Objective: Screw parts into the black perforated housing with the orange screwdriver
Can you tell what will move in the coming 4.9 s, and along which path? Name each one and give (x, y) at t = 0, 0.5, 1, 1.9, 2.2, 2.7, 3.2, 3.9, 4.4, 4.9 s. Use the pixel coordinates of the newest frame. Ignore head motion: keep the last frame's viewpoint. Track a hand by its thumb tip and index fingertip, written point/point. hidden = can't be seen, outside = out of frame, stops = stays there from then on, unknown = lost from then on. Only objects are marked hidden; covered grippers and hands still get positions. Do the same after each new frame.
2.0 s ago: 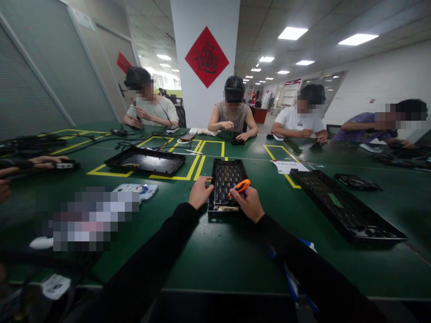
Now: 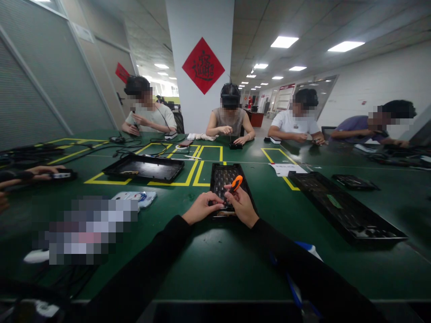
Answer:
left hand: (224, 206)/(224, 205) (223, 206)/(220, 205) (216, 194)/(219, 201) stops

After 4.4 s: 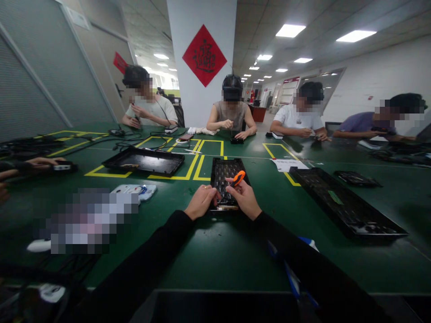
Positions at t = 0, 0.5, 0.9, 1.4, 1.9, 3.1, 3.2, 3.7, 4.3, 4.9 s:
left hand: (216, 189)/(222, 200) (216, 189)/(221, 200) (216, 189)/(221, 200) (222, 203)/(220, 205) (221, 206)/(218, 205) (222, 210)/(220, 201) (224, 209)/(222, 200) (227, 200)/(223, 198) (228, 202)/(222, 199) (220, 210)/(219, 204)
right hand: (229, 189)/(228, 180) (229, 189)/(226, 184) (230, 188)/(227, 186) (232, 188)/(229, 187) stops

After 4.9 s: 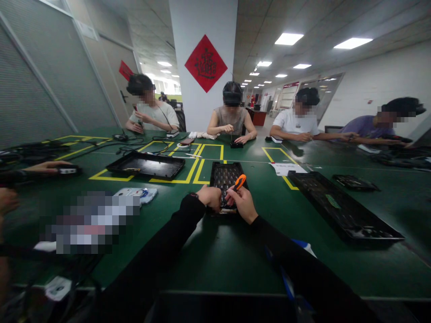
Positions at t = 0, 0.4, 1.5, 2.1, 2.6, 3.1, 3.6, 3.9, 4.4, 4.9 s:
left hand: (218, 213)/(217, 207) (220, 211)/(219, 204) (221, 198)/(218, 203) (218, 200)/(218, 204) (211, 187)/(215, 199) (213, 189)/(216, 202) (217, 191)/(218, 198) (217, 192)/(218, 197) (216, 193)/(220, 199) (221, 201)/(222, 202)

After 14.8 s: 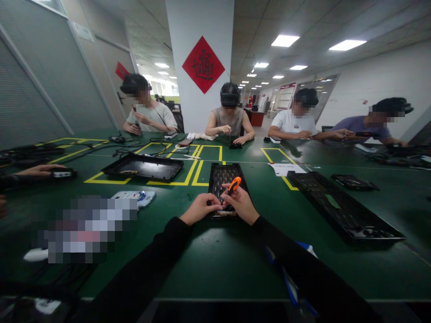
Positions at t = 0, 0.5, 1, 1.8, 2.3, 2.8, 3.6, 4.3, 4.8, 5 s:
left hand: (223, 207)/(220, 207) (223, 208)/(219, 207) (222, 206)/(221, 206) (222, 206)/(220, 206) (223, 207)/(218, 206) (221, 204)/(221, 205) (221, 201)/(219, 206) (232, 164)/(232, 172) (220, 195)/(220, 202) (221, 202)/(221, 204)

